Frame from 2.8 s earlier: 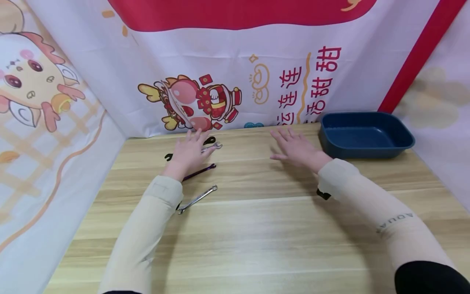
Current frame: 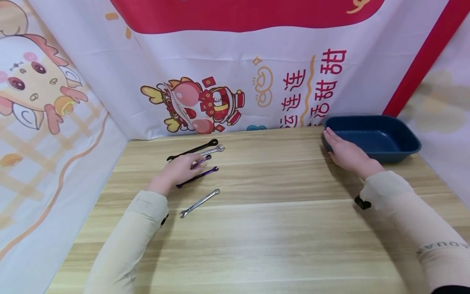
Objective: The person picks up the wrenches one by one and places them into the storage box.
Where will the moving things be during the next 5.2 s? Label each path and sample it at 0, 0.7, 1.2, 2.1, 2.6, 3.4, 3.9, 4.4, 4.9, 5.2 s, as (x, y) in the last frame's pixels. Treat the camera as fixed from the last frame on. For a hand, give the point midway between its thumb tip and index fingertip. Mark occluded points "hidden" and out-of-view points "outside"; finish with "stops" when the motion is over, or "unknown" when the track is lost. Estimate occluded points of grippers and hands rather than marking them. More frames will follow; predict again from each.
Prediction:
dark blue storage box: (372, 139) (369, 140) (366, 142) (364, 141) (362, 142) (353, 144) (345, 145) (334, 148) (324, 150) (320, 150)
left hand: (202, 164) (200, 170) (198, 172) (197, 176) stops
right hand: (322, 143) (319, 145) (317, 146) (315, 148) (313, 148) (304, 149) (297, 152) (286, 156) (278, 157) (273, 157)

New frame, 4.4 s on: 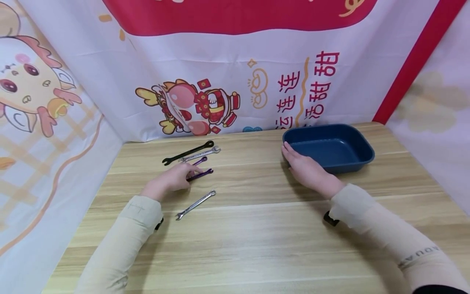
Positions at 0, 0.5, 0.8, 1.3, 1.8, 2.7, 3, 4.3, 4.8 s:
dark blue storage box: (328, 149) (319, 150) (315, 151) (305, 151) (298, 152) (289, 157) stops
purple wrench: (192, 178) (192, 178) (192, 178) (191, 178) (192, 177) (193, 175) (195, 174) (204, 169) (206, 168)
left hand: (192, 179) (191, 179) (190, 179) (190, 179) (189, 179) (191, 177) (192, 176) (202, 170) (205, 169)
right hand: (282, 157) (273, 158) (268, 158) (259, 160) (251, 161) (241, 165) (239, 167) (261, 162) (285, 157)

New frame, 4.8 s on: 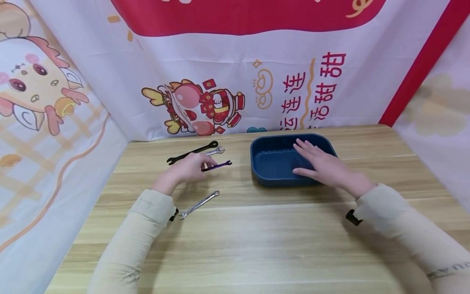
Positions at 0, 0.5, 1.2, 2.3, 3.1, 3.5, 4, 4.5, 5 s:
purple wrench: (210, 168) (212, 169) (219, 162) (245, 155) (271, 153) (278, 154) (288, 158) (293, 165) (289, 170)
left hand: (209, 169) (210, 170) (217, 165) (245, 156) (266, 155) (274, 155) (284, 160) (288, 167) (286, 171)
right hand: (290, 158) (306, 157) (319, 157) (322, 158) stops

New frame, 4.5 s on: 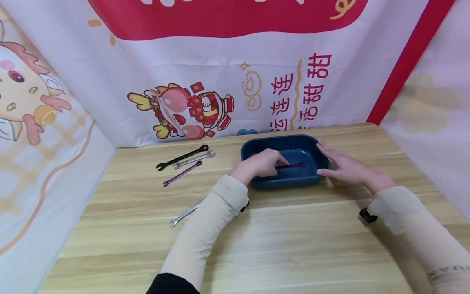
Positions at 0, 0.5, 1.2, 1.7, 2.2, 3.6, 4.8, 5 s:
purple wrench: (283, 167) (279, 171) (279, 173) (279, 174) stops
left hand: (279, 168) (277, 172) (277, 174) (277, 175) (277, 176) (279, 163) (252, 148) (243, 146)

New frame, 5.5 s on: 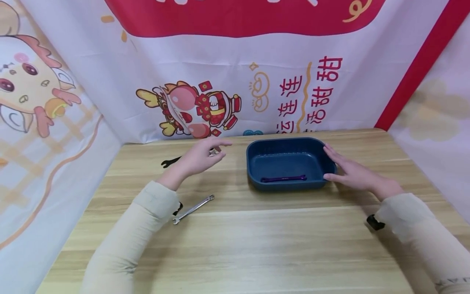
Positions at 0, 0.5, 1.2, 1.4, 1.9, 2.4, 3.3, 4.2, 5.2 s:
left hand: (225, 150) (204, 156) (187, 166) (187, 167) stops

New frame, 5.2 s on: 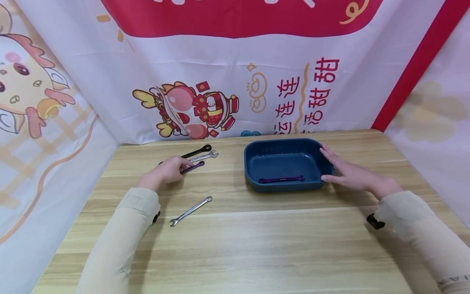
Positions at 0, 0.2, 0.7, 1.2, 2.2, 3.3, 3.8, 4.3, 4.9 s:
purple wrench: (185, 171) (186, 171) (185, 172) (186, 172) (191, 164) (232, 153) (255, 152) (266, 153) (272, 158)
left hand: (184, 171) (184, 172) (184, 173) (184, 173) (193, 165) (231, 155) (252, 154) (263, 155) (269, 160)

